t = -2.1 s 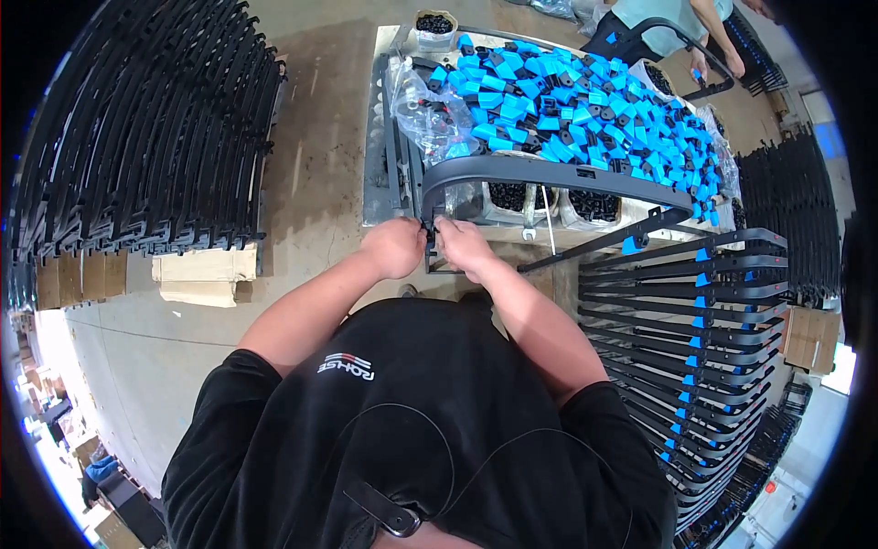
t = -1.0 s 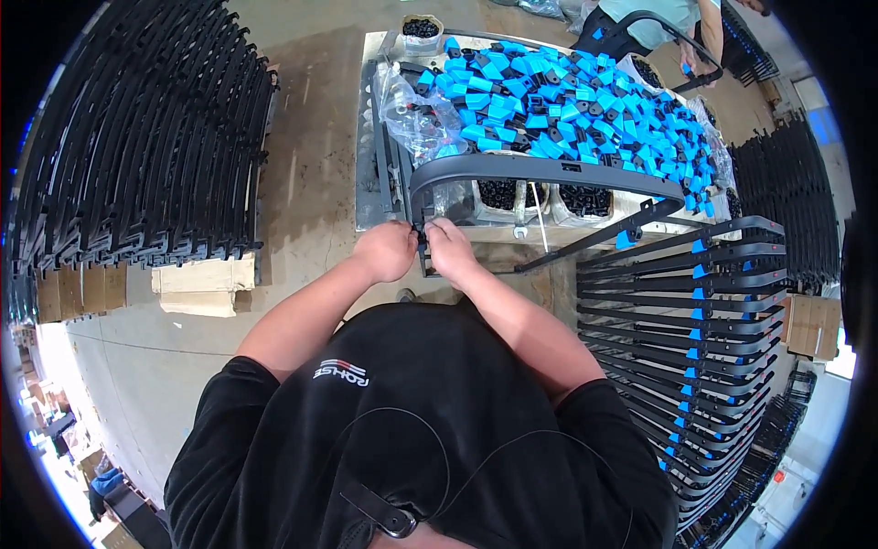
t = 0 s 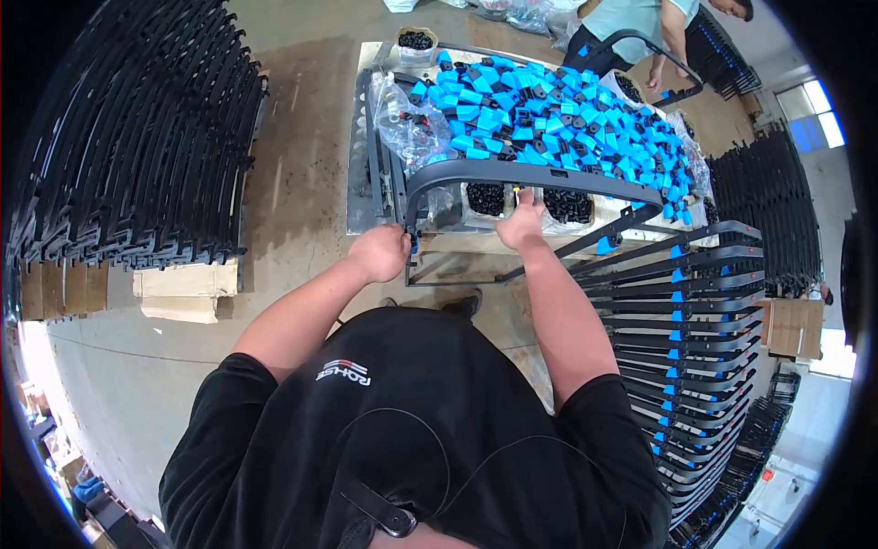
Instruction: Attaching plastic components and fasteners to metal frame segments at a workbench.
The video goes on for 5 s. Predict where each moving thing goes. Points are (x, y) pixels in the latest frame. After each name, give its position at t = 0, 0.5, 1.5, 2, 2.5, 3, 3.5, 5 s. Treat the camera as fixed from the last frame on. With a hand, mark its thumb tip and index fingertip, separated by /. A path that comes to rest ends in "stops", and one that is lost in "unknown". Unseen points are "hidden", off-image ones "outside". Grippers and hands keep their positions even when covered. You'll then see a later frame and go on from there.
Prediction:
silver combination wrench: (509, 203) (483, 277) (533, 298) (521, 304) (473, 306) (425, 256) (419, 269) hidden
yellow and black T-handle hex key: (523, 200) (474, 244) (368, 256) (372, 253) stops
left hand: (408, 237)/(397, 243) (418, 260)/(407, 264) (368, 227)/(366, 233) (381, 225)/(376, 233) (380, 225)/(373, 218) (383, 225)/(385, 227) (384, 226)/(384, 231) (391, 229)/(385, 234)
right hand: (500, 220)/(523, 190) (480, 281)/(481, 278) (513, 286)/(514, 286) (513, 295)/(513, 297) (473, 292)/(471, 293) (419, 259)/(426, 245) (405, 254)/(406, 262) (414, 266)/(425, 265)

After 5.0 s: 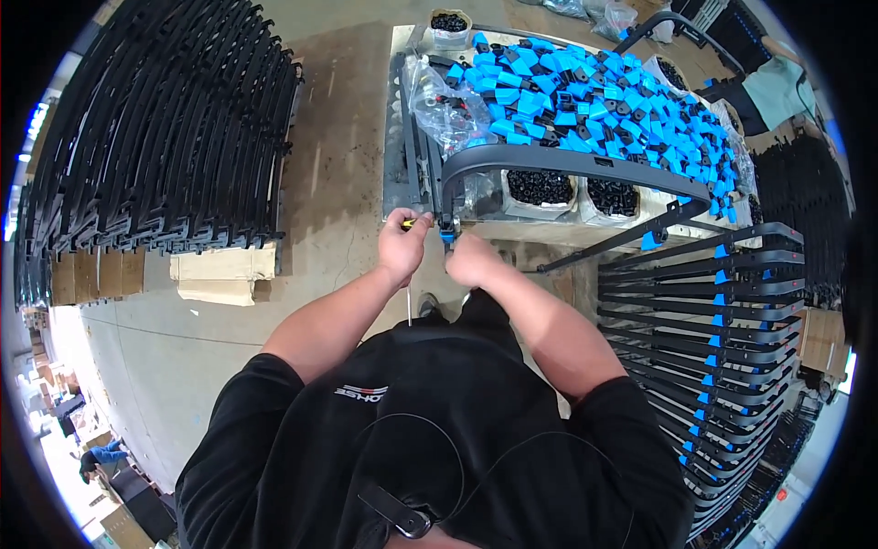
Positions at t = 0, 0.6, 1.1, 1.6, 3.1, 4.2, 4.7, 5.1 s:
silver combination wrench: hidden hidden (461, 268) (460, 264) (461, 262) (527, 279) (570, 262) (594, 268)
yellow and black T-handle hex key: (409, 240) (407, 240) (411, 239) (413, 239) (411, 241) (383, 238) (588, 254) (647, 270)
left hand: (428, 217)/(421, 222) (426, 218)/(422, 224) (427, 215)/(421, 221) (431, 214)/(422, 219) (431, 221)/(407, 206) (401, 231)/(396, 238) (565, 268)/(561, 256) (612, 254)/(605, 245)
right hand: (452, 256)/(463, 255) (455, 248)/(467, 242) (444, 258)/(447, 268) (446, 261)/(455, 259) (446, 281)/(453, 270) (519, 271)/(519, 273) (584, 245)/(566, 231) (647, 270)/(640, 261)

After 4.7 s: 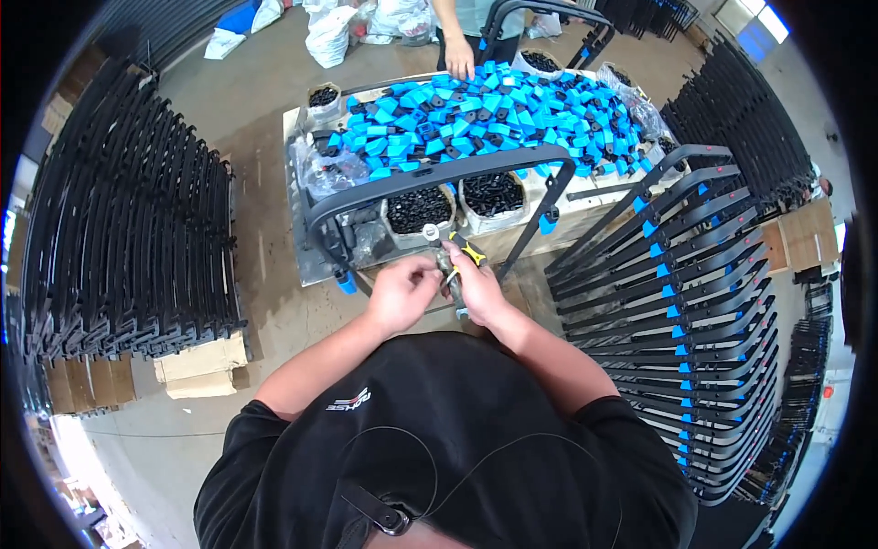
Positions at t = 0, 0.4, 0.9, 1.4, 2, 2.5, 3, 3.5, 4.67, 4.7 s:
silver combination wrench: (446, 270) (503, 265) (540, 248) (559, 231) (552, 253) (562, 230) (534, 234) (560, 226) (553, 243) (559, 252)
yellow and black T-handle hex key: (464, 257) (539, 255) (554, 218) (543, 227) (547, 240) (555, 230) stops
left hand: (438, 276)/(435, 267) (505, 249)/(498, 244) (538, 233)/(528, 227) (549, 222)/(549, 227) (542, 242)/(529, 250) (557, 219)/(559, 228) (534, 252)/(519, 251) (555, 222)/(558, 228) (556, 245)/(548, 249) (557, 246)/(550, 250)
right hand: (453, 250)/(438, 244) (548, 251)/(542, 246) (564, 206)/(559, 213) (559, 204)/(553, 211) (556, 208)/(552, 217) (556, 208)/(556, 214) (549, 212)/(550, 220) (557, 210)/(563, 217) stops

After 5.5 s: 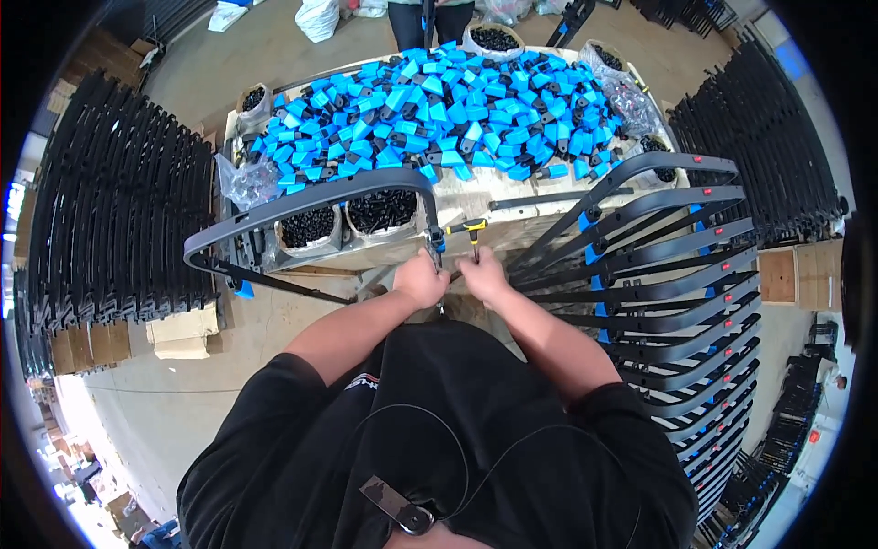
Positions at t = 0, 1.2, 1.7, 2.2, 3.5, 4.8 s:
black U-shaped metal frame with blue fittings: (307, 199) (307, 199) (307, 199) (327, 205) (303, 223) (313, 226)
silver combination wrench: (436, 272) (318, 240) (326, 239) stops
yellow and black T-handle hex key: (475, 239) (466, 280) (335, 236) (311, 216) stops
left hand: (443, 274)/(426, 264) (316, 271)/(306, 257) (277, 304)/(280, 302) (264, 273)/(261, 276) (260, 285)/(258, 299) (265, 278)/(262, 272)
right hand: (456, 262)/(469, 261) (456, 284)/(462, 284) (337, 246)/(356, 237) (447, 237)/(469, 241) (446, 237)/(457, 256) (447, 258)/(464, 265)

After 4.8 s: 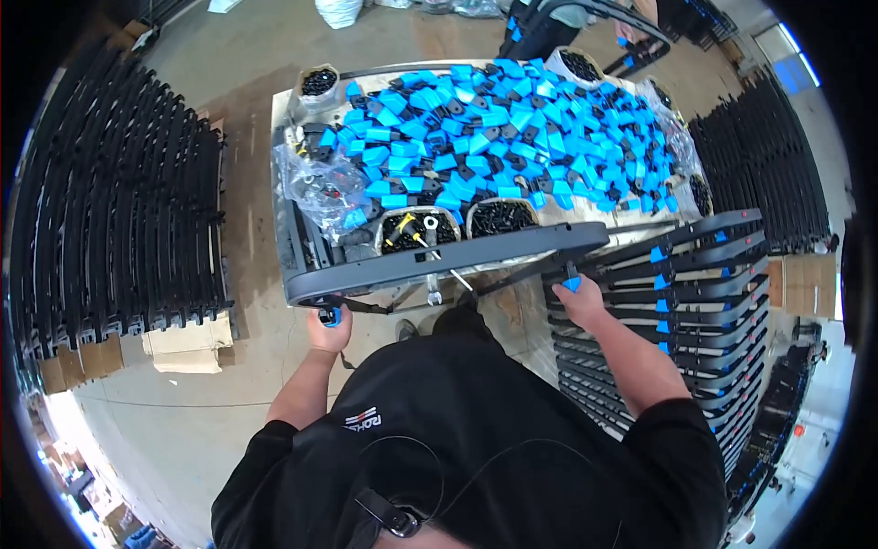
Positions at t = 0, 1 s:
black U-shaped metal frame with blue fittings: (450, 257) (453, 237)
right hand: (556, 287)/(567, 293) (536, 279)/(558, 255)

